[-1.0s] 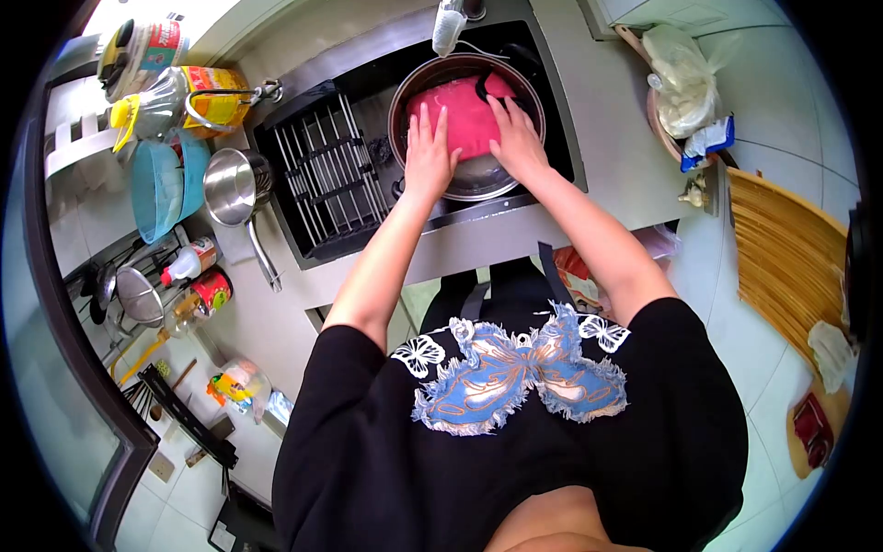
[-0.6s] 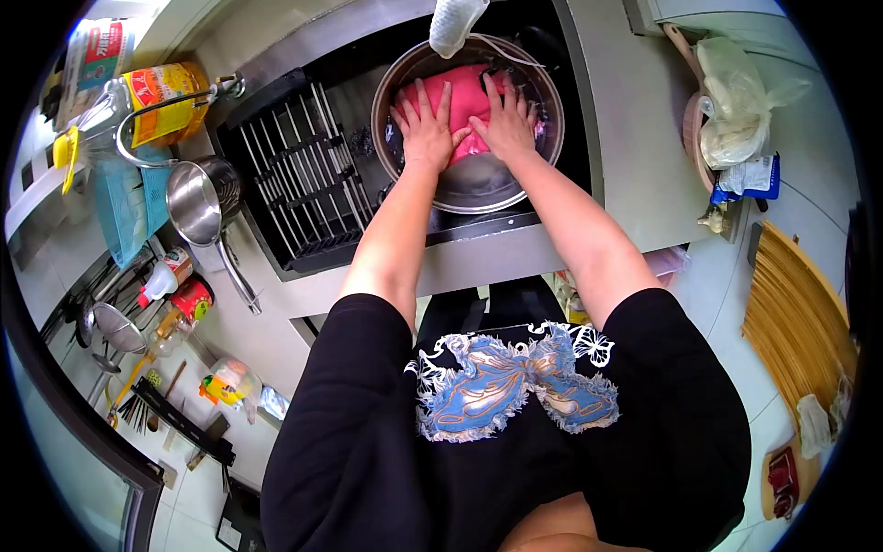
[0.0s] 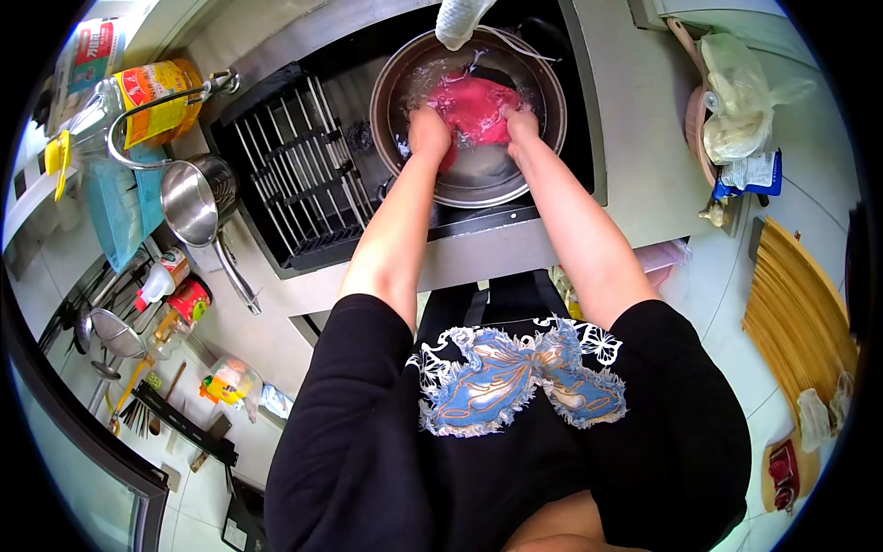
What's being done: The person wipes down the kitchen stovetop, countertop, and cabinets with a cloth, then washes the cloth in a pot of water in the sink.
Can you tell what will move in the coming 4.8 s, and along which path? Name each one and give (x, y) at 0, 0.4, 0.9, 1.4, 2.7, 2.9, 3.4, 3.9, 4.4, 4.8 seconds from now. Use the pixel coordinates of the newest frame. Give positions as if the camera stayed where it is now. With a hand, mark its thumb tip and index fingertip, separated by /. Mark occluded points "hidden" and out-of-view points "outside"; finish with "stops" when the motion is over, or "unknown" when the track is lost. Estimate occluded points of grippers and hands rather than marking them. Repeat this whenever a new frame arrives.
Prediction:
pink and black cloth: (472, 110) (482, 122) (497, 143) (466, 107) (514, 135) (502, 118) (464, 95) (510, 127) (502, 151) (462, 151)
left hand: (433, 115)/(421, 104) (503, 152)/(498, 126) (503, 113)/(492, 120) (479, 148)/(480, 102) (526, 124)/(516, 125) (472, 103)/(460, 101) (470, 125)/(446, 87) (544, 160)/(526, 140) (486, 130)/(480, 142) (447, 139)/(454, 135)
right hand: (496, 104)/(507, 97) (517, 68)/(474, 75) (495, 96)/(482, 106) (496, 125)/(506, 79) (509, 98)/(502, 112) (529, 81)/(512, 89) (481, 116)/(491, 94) (517, 88)/(488, 95) (514, 106)/(503, 121) (482, 138)/(478, 104)

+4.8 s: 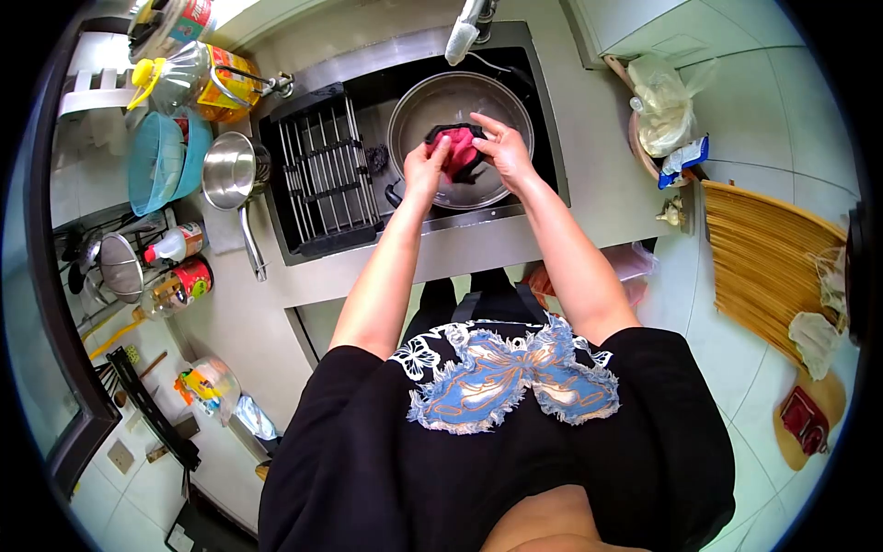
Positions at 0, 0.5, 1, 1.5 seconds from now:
pink and black cloth: (457, 150) (452, 175) (466, 157) (469, 142)
left hand: (447, 139)/(451, 142) (460, 157)/(462, 180) (398, 146)/(403, 134) (415, 167)/(413, 161)
right hand: (472, 138)/(469, 118) (462, 172)/(458, 164) (539, 125)/(530, 108) (530, 122)/(517, 108)

